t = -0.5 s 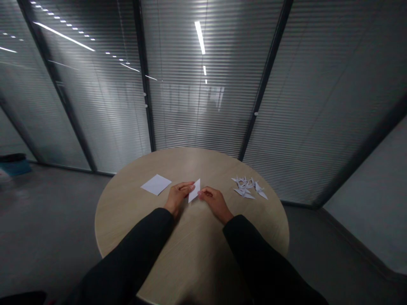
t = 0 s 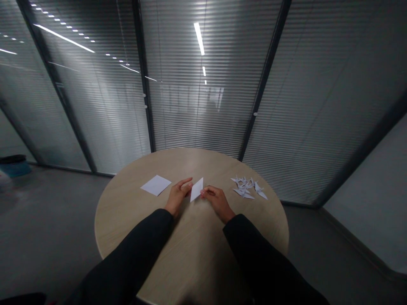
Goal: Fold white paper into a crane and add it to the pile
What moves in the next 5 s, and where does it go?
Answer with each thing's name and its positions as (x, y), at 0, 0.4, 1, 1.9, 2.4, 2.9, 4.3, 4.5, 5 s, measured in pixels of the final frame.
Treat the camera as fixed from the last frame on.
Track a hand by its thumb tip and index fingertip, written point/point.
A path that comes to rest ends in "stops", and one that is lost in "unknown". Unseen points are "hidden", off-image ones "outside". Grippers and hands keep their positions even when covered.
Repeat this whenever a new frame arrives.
partly folded white paper crane: (197, 189) (197, 192) (193, 187) (194, 189) (196, 189) (198, 191) (199, 194) (200, 197) (199, 199)
left hand: (195, 183)/(194, 179) (200, 190)/(200, 197) (198, 185)/(197, 191) (196, 183)/(197, 190) (203, 191)/(203, 192) (202, 192)/(203, 193) (205, 194)/(205, 198) (204, 192)/(202, 199) (202, 190)/(194, 201)
right hand: (201, 191)/(202, 196) (200, 193)/(200, 198) (191, 204)/(193, 194) (193, 199)/(192, 196) (204, 188)/(199, 191) (208, 186)/(205, 189) (205, 188)/(202, 189) stops

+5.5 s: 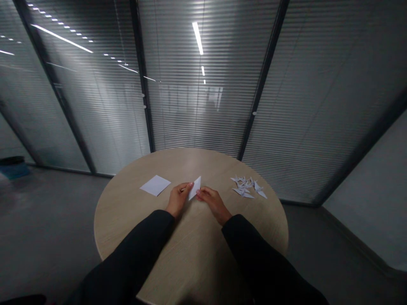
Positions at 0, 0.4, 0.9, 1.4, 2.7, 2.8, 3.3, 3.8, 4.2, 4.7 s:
partly folded white paper crane: (195, 188) (198, 192) (197, 197) (194, 192) (195, 190) (195, 190) (195, 190) (195, 188) stops
left hand: (194, 183)/(195, 190) (200, 190)/(200, 188) (198, 188)/(195, 194) (195, 185)/(193, 190) (197, 188)/(196, 187) stops
right hand: (197, 191)/(196, 195) (201, 190)/(199, 195) (198, 192)/(200, 199) (198, 193)/(198, 198) (196, 196)/(194, 194) (196, 196)/(194, 194) (197, 194)/(195, 194) (199, 191)/(200, 189) (199, 190)/(206, 182) (200, 189)/(206, 182)

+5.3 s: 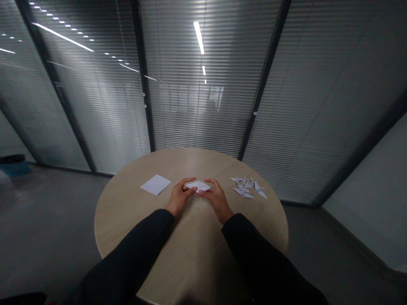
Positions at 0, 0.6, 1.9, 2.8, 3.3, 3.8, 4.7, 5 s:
left hand: (198, 188)/(196, 179) (199, 189)/(194, 180) (200, 190)/(198, 191) (201, 192)/(199, 193) (200, 191)/(199, 192) (197, 188)/(196, 189) (198, 187)/(197, 188) (197, 186)/(196, 185)
right hand: (199, 191)/(205, 181) (200, 191)/(207, 183) (201, 191)/(195, 186) (201, 190)/(196, 189) (201, 191)/(196, 191) (201, 189)/(197, 186) (198, 192)/(199, 191) (198, 191)/(198, 192)

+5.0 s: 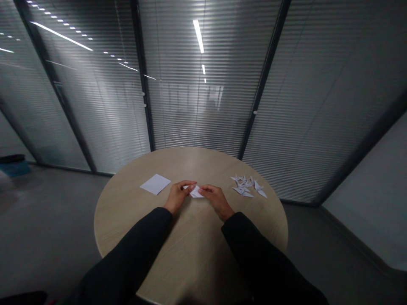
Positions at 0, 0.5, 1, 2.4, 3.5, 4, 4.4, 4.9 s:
left hand: (197, 186)/(196, 185) (199, 188)/(195, 182) (199, 189)/(195, 184) (197, 187)/(199, 187) (193, 185)/(194, 184) (198, 194)/(203, 189) (197, 190)/(198, 190) (197, 191)/(198, 191)

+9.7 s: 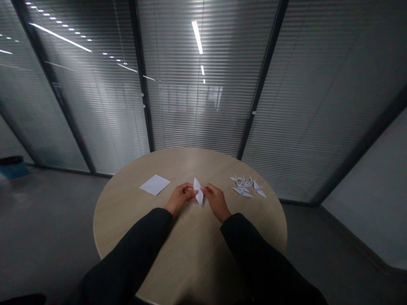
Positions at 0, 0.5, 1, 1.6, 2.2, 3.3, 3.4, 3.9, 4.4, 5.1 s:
partly folded white paper crane: (198, 191) (196, 188) (196, 189) (196, 186) (195, 183) (195, 189) (195, 189) (195, 190) (193, 191) (188, 192)
left hand: (200, 190)/(197, 190) (197, 189)/(193, 187) (198, 191)/(196, 189) (199, 192)/(196, 191) (194, 181)/(195, 187) (197, 185)/(195, 185) (196, 185)/(195, 185) (194, 181)/(194, 186) (192, 181)/(190, 191) (185, 178)/(182, 190)
right hand: (202, 188)/(200, 191) (201, 189)/(201, 190) (200, 189)/(200, 190) (200, 190)/(199, 191) (198, 192)/(195, 187) (194, 195)/(194, 199) (194, 195)/(194, 199) (194, 194)/(193, 200) (192, 196)/(188, 200) (188, 199)/(184, 203)

